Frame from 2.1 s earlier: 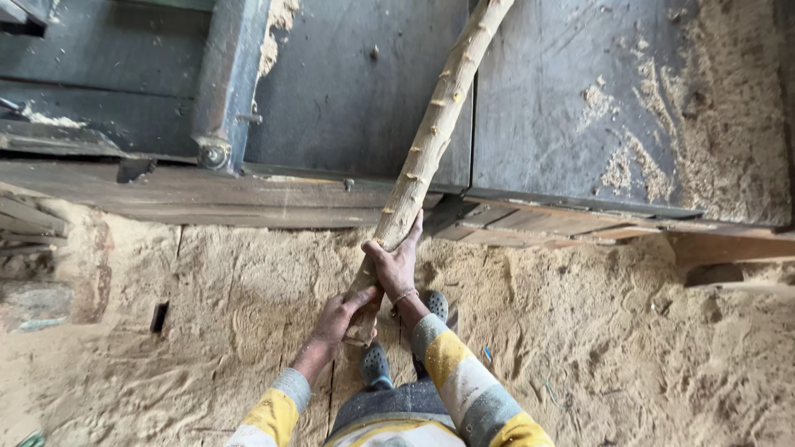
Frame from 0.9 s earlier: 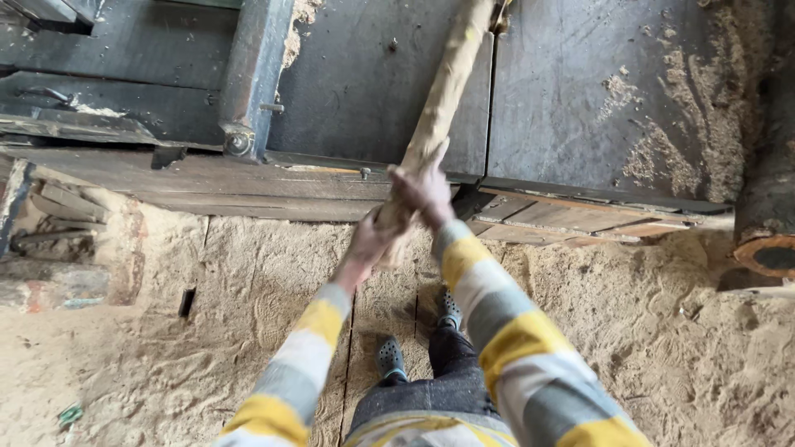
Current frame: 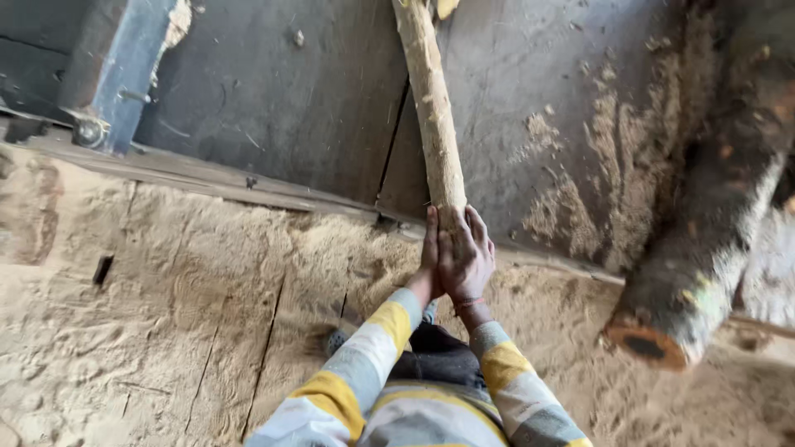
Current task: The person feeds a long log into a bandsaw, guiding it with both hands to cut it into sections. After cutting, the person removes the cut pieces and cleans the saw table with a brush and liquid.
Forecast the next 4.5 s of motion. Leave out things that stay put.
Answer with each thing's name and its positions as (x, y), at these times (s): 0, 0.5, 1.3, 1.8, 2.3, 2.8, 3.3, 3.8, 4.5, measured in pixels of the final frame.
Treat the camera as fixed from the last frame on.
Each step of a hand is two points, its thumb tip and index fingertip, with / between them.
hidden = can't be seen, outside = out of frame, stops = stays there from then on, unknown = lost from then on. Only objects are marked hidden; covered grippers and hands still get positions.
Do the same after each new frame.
thin pale debarked branch: (435, 114) (456, 61) outside outside hidden hidden hidden hidden hidden
dark log with yellow and orange marks: (730, 174) (730, 174) (730, 174) (696, 191) (562, 246) (539, 260) (444, 350) (339, 407) (390, 310)
left hand: (436, 206)/(473, 214) (435, 232)/(438, 236) (576, 302)/(563, 297) (626, 296)/(582, 294) (392, 347)/(393, 328) outside/(479, 440) outside outside outside/(345, 429)
right hand: (447, 227)/(461, 205) (446, 128)/(462, 102) (695, 279)/(707, 290) (658, 284)/(609, 269) (498, 335)/(488, 322) (562, 379)/(527, 377) (485, 384)/(442, 359) outside/(413, 418) (465, 344)/(460, 331)

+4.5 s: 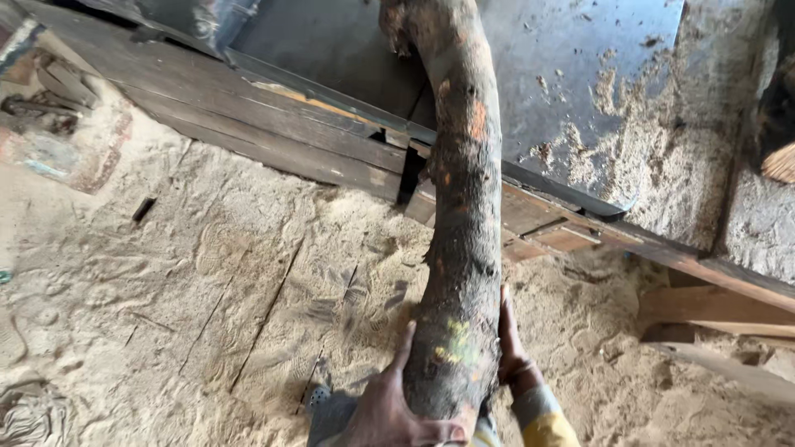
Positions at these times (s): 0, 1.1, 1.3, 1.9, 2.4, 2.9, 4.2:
dark log with yellow and orange marks: (468, 199) (508, 126) (510, 104) (529, 98) (506, 150) (501, 137) (537, 70)
left hand: (459, 428)/(399, 319) (507, 311)/(465, 213) (487, 242)/(461, 200) (519, 190)/(508, 190) (472, 279)/(440, 264) (524, 268)/(479, 236) (550, 172)/(510, 146)
right hand: (507, 289)/(495, 291) (553, 211)/(519, 222) (547, 206)/(522, 217) (563, 182)/(535, 197) (532, 256)/(513, 260) (547, 224)/(525, 226) (558, 139)/(555, 134)

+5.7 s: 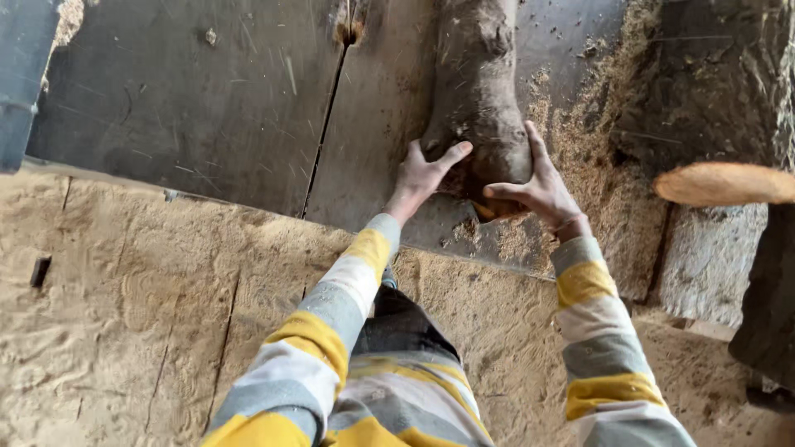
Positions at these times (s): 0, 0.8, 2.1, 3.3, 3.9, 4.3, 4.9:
dark log with yellow and orange marks: (478, 81) (268, 277) (313, 117) (349, 121) (392, 60) (386, 38) outside
left hand: (465, 153)/(435, 147) (254, 396)/(243, 333) (302, 182)/(305, 178) (302, 112)/(288, 88) (311, 75)/(293, 52) (332, 170)/(316, 145) (452, 235)/(452, 194)
right hand: (487, 197)/(534, 123) outside/(353, 360) (365, 228)/(400, 198) (440, 168)/(447, 149) (460, 63)/(460, 49) (427, 30)/(425, 24) (553, 213)/(553, 212)

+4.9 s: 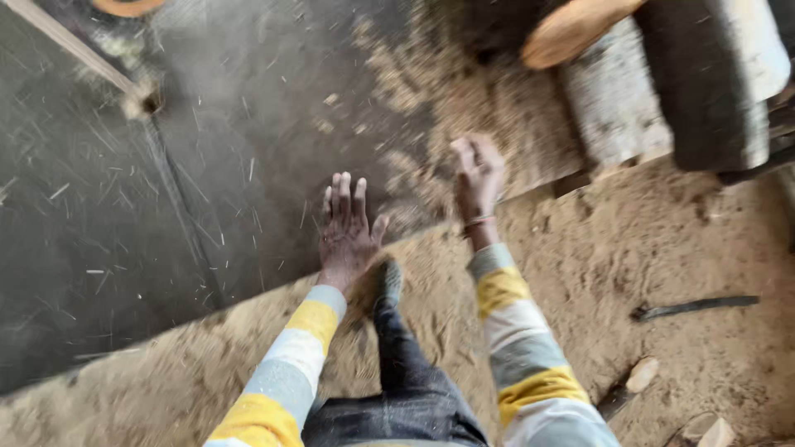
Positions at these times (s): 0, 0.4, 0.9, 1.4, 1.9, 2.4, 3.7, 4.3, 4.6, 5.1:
short thick rough-barked log: (534, 22) outside outside (526, 35) (569, 109) (539, 112) (415, 183) (273, 363) (250, 333) (227, 282)
left hand: (386, 214)/(359, 176) (407, 193)/(380, 157) (418, 189)/(393, 154) (419, 180)/(389, 149) (607, 216)/(574, 250) (508, 274)/(506, 260) (368, 287)/(380, 280) outside/(301, 411) (255, 419)/(298, 385) (221, 350)/(277, 343)
right hand: (460, 137)/(459, 134) outside outside (548, 11)/(585, 12) (591, 134)/(616, 118) (477, 150)/(560, 98) (513, 224)/(511, 203) (397, 397)/(399, 360) (368, 346)/(369, 319) (338, 269)/(340, 255)

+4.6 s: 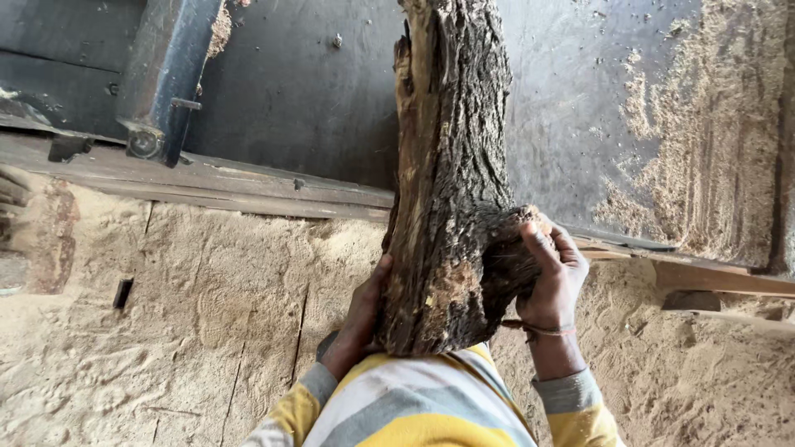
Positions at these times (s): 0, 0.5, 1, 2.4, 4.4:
short thick rough-barked log: (453, 174) (464, 135) (464, 113) (459, 117) (429, 19)
left hand: (384, 263)/(404, 275) (385, 203)/(409, 232) (353, 181)/(383, 190) (355, 156)/(367, 132) outside
right hand: (531, 229)/(536, 215) (550, 154)/(550, 151) (548, 123)/(549, 119) (526, 119)/(524, 112) outside

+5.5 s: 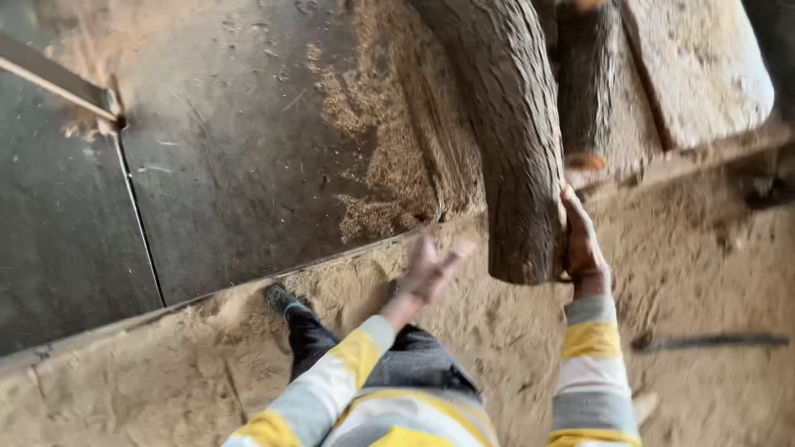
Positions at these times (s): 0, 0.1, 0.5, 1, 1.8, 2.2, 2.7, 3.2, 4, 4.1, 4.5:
long curved forked log with furrowed bark: (512, 106) (517, 105) (436, 85) (336, 181) (232, 379) (223, 440) (209, 444) outside (94, 438) outside (102, 418)
left hand: (462, 251)/(441, 217) (500, 249)/(473, 219) (420, 224)/(415, 229) (243, 404)/(227, 360) outside outside outside outside outside outside outside
right hand: (568, 185)/(546, 175) (555, 199)/(536, 192) (437, 197)/(425, 196) (388, 239)/(378, 230) (296, 426)/(302, 377) outside outside outside/(244, 432) (182, 431)/(174, 389) (179, 423)/(167, 387) (176, 434)/(212, 376)

